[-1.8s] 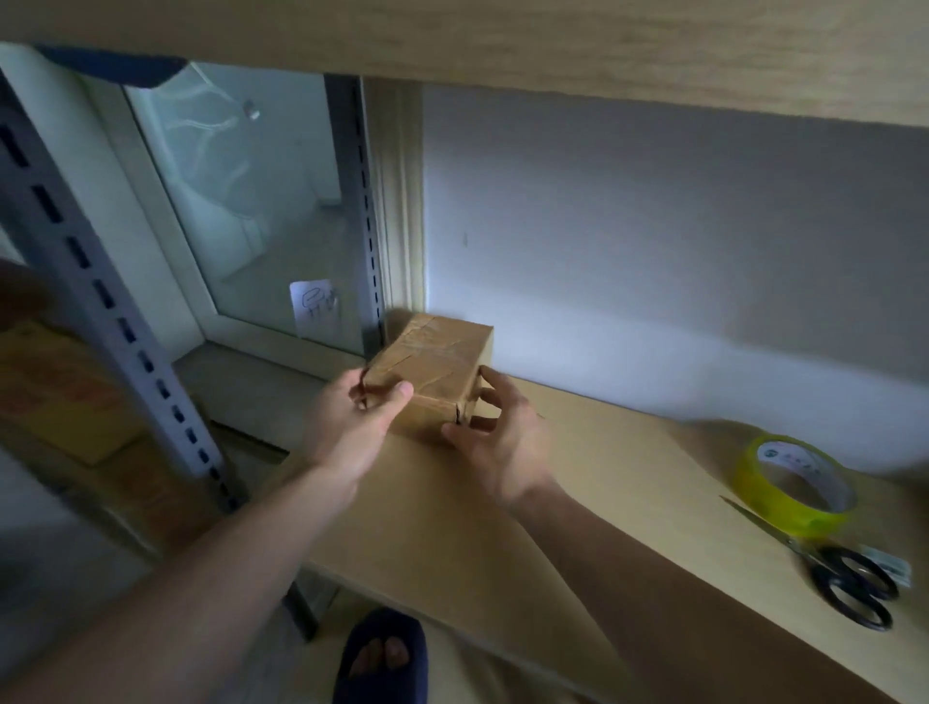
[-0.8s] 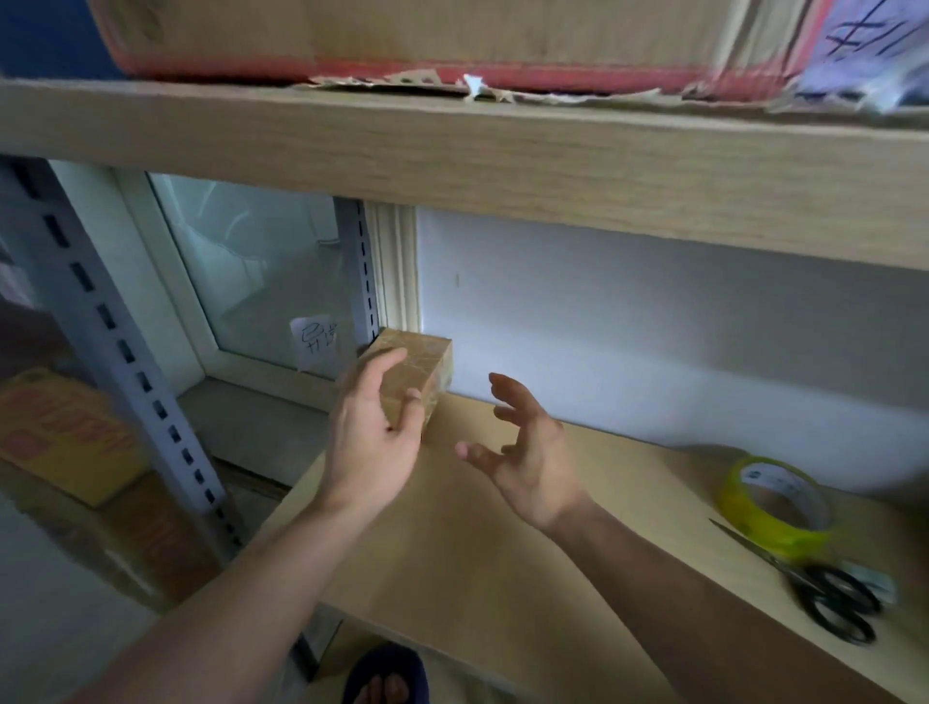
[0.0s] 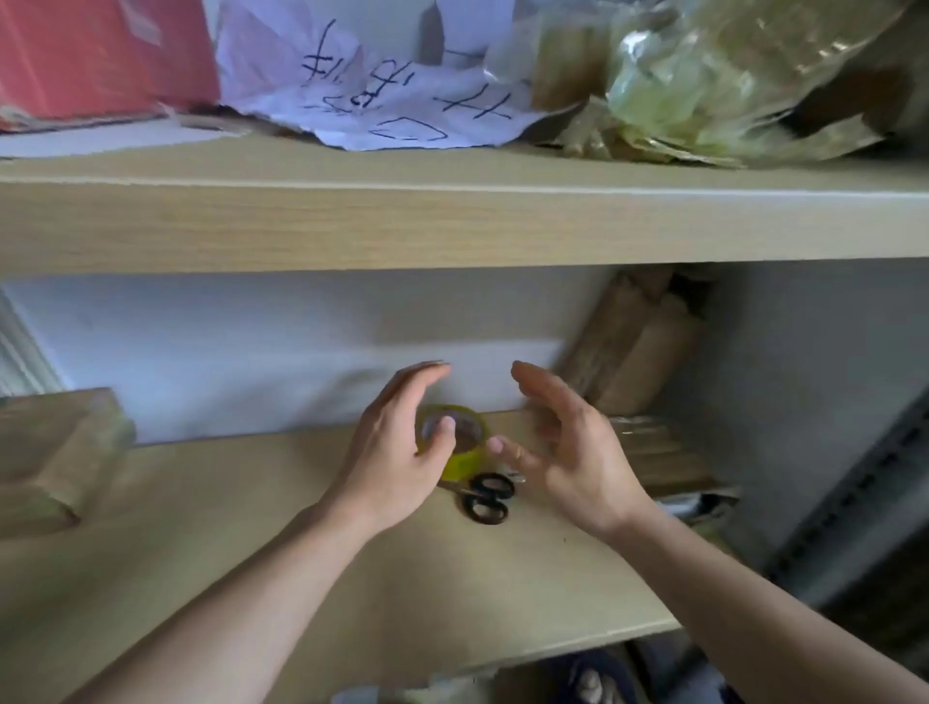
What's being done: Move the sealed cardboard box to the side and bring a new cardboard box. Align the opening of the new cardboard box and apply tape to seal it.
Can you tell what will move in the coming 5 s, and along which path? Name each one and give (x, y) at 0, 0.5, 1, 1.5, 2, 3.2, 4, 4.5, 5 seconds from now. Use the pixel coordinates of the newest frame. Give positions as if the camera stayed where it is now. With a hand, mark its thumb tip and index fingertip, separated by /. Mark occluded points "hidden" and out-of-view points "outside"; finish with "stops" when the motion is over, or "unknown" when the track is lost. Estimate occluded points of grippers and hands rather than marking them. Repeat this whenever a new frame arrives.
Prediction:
small cardboard box with a torn open end: (660, 464) (660, 464) (648, 475) (469, 454) (304, 483) (317, 501) stops
yellow-green tape roll: (453, 440) (453, 440) (453, 440) (453, 440) (453, 440) (406, 411) (381, 400) (373, 397) (406, 417)
left hand: (441, 418)/(445, 367) (581, 458)/(575, 414) (617, 471)/(613, 441) (443, 445)/(433, 406) (290, 479)/(285, 449) (364, 420)/(348, 374) (327, 403)/(360, 393) (349, 403)/(322, 345) (390, 443)/(373, 375)
right hand: (485, 439)/(517, 361) (620, 437)/(643, 388) (611, 447)/(644, 422) (451, 418)/(480, 396) (312, 449)/(345, 421) (414, 417)/(404, 420) (390, 428)/(388, 378) (401, 456)/(366, 374) (427, 353)/(394, 367)

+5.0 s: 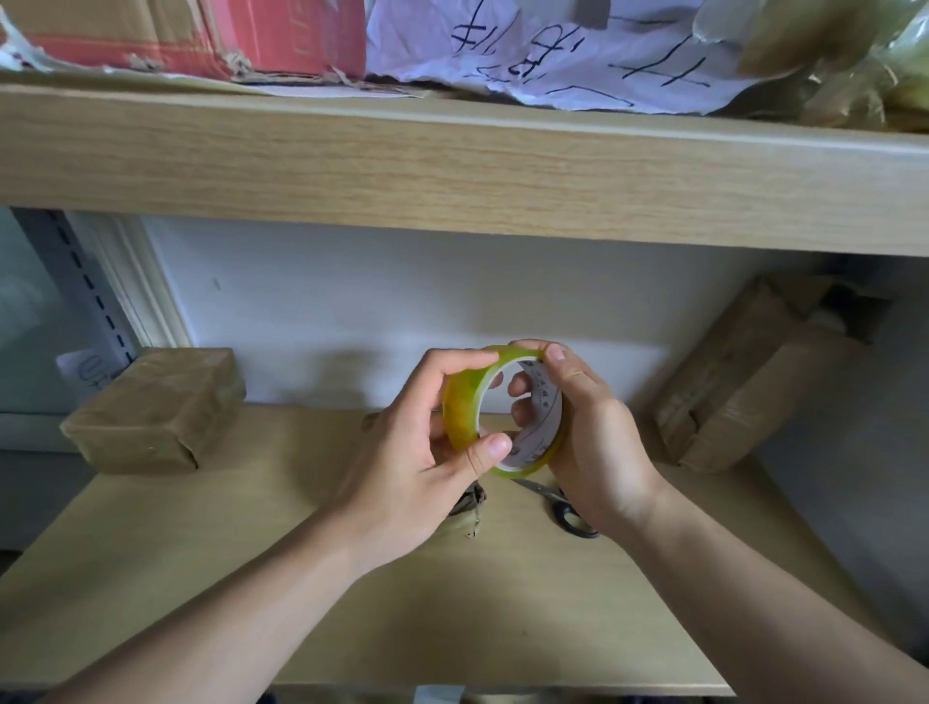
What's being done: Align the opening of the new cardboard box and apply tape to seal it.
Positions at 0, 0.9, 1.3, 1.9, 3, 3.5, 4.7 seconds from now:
yellow-green tape roll: (505, 411) (499, 431) (483, 396) (483, 404) (490, 405) (483, 424) (495, 467)
left hand: (505, 438)/(494, 364) (475, 432)/(499, 403) (482, 371)/(462, 333) (485, 376)/(473, 349) (446, 382)/(472, 344) (478, 389)/(488, 391) (489, 429)/(487, 413)
right hand: (545, 347)/(506, 358) (516, 365)/(511, 391) (461, 412)/(502, 427) (530, 396)/(528, 351) (505, 382)/(510, 410) (450, 440)/(466, 431) (526, 388)/(512, 413)

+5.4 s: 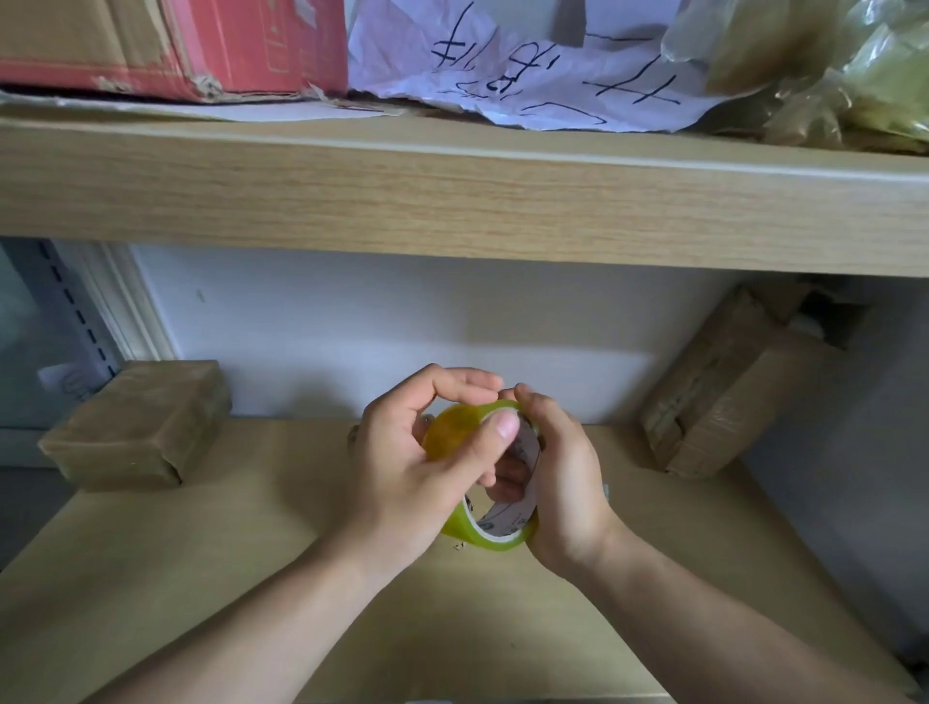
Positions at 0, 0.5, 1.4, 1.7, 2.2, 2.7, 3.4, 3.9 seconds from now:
yellow-green tape roll: (485, 475) (521, 509) (555, 506) (560, 530) (565, 529) (578, 533) (573, 492) (562, 503)
left hand: (503, 421)/(493, 410) (478, 452)/(482, 456) (500, 466)/(523, 441) (511, 490)/(503, 497) (501, 486)/(499, 503) (515, 507)/(505, 496) (491, 490)/(503, 487) (478, 489)/(478, 485)
right hand: (509, 400)/(496, 435) (506, 424)/(513, 457) (533, 423)/(535, 451) (524, 451)/(529, 478) (526, 445)/(545, 471) (538, 450)/(562, 494) (560, 410)/(560, 451) (550, 442)/(533, 461)

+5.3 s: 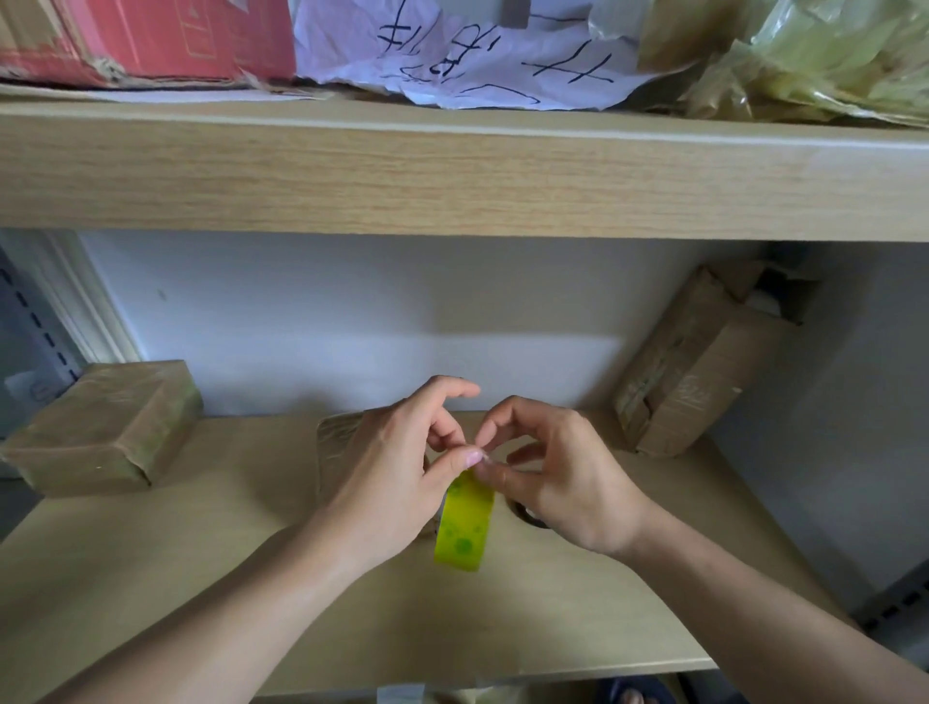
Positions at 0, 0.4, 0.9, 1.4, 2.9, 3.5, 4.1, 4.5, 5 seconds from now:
yellow-green tape roll: (466, 515) (480, 501) (488, 496) (482, 500) (481, 504) (470, 518) (491, 513) (491, 492) (487, 519)
black-handled scissors: (524, 512) (524, 512) (524, 512) hidden hidden (528, 503) (588, 464) (557, 468) (551, 484)
left hand: (477, 448)/(480, 394) (479, 439)/(481, 418) (483, 415)/(507, 420) (479, 403)/(496, 416) (473, 469)/(506, 398) (475, 412)/(495, 420) (452, 475)/(507, 424) (447, 478)/(507, 421) (457, 500)/(505, 435)
right hand: (473, 468)/(478, 448) (478, 423)/(480, 430) (491, 403)/(492, 406) (484, 455)/(473, 426) (497, 471)/(477, 465) (556, 500)/(549, 491) (613, 496)/(601, 482) (584, 507)/(556, 455) (568, 502)/(582, 490)

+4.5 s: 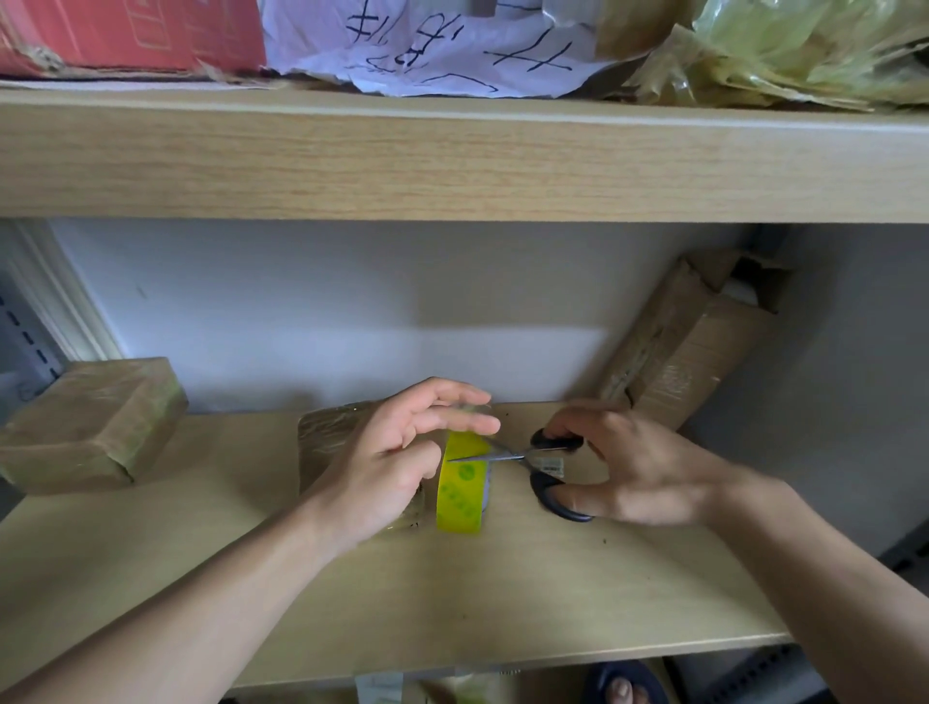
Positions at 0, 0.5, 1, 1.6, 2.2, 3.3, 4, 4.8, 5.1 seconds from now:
yellow-green tape roll: (464, 482) (463, 509) (471, 515) (473, 510) (473, 507) (470, 509) (475, 483) (483, 409) (534, 405)
black-handled scissors: (528, 457) (525, 473) (530, 485) (534, 482) (521, 484) (531, 476) (580, 438) (562, 472) (562, 472)
strip of clear tape: hidden hidden hidden hidden hidden hidden (440, 413) (412, 420) (381, 431)
left hand: (420, 469)/(482, 411) (434, 491)/(481, 426) (482, 523)/(501, 423) (482, 521)/(500, 424) (482, 523)/(500, 422) (476, 458)/(488, 431) (431, 408)/(428, 363) (414, 425)/(400, 373) (365, 423)/(376, 394)
right hand: (555, 495)/(532, 445) (543, 492)/(557, 479) (553, 502)/(562, 482) (557, 494)/(568, 477) (551, 504)/(549, 476) (554, 529)/(565, 471) (584, 451)/(609, 442) (478, 424)/(484, 424) (541, 450)/(515, 402)

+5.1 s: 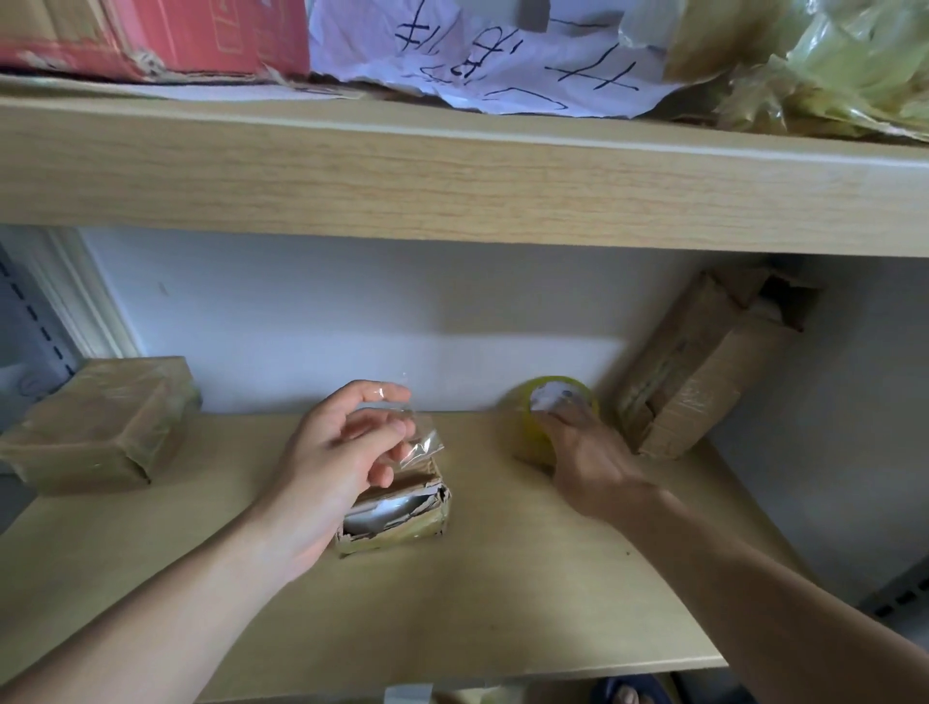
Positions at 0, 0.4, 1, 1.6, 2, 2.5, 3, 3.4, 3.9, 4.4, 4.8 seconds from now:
small cardboard box with a torn open end: (395, 494) (395, 494) (395, 494) (392, 472) (434, 477) (423, 481) stops
strip of clear tape: (415, 440) (400, 425) (385, 426) (449, 424) (454, 455) (447, 483) (422, 487) (424, 496) (423, 498) (424, 507) (422, 509)
left hand: (398, 431)/(411, 402) (393, 425)/(409, 397) (353, 401)/(381, 392) (372, 480)/(363, 427) (412, 471)/(413, 460) (401, 496)/(412, 501) (413, 494)/(415, 490) (423, 535)/(413, 523) (424, 529)/(421, 529) (424, 533)/(417, 538) (422, 539)/(416, 543)
right hand: (562, 460)/(535, 411) (400, 429)/(415, 422) (411, 440)/(413, 440) (479, 432)/(478, 433) (474, 426)/(471, 433) (442, 442)/(443, 455) (425, 453)/(428, 463) (418, 461)/(436, 457) (418, 459)/(434, 471) (416, 472)/(434, 480) (414, 476)/(433, 481)

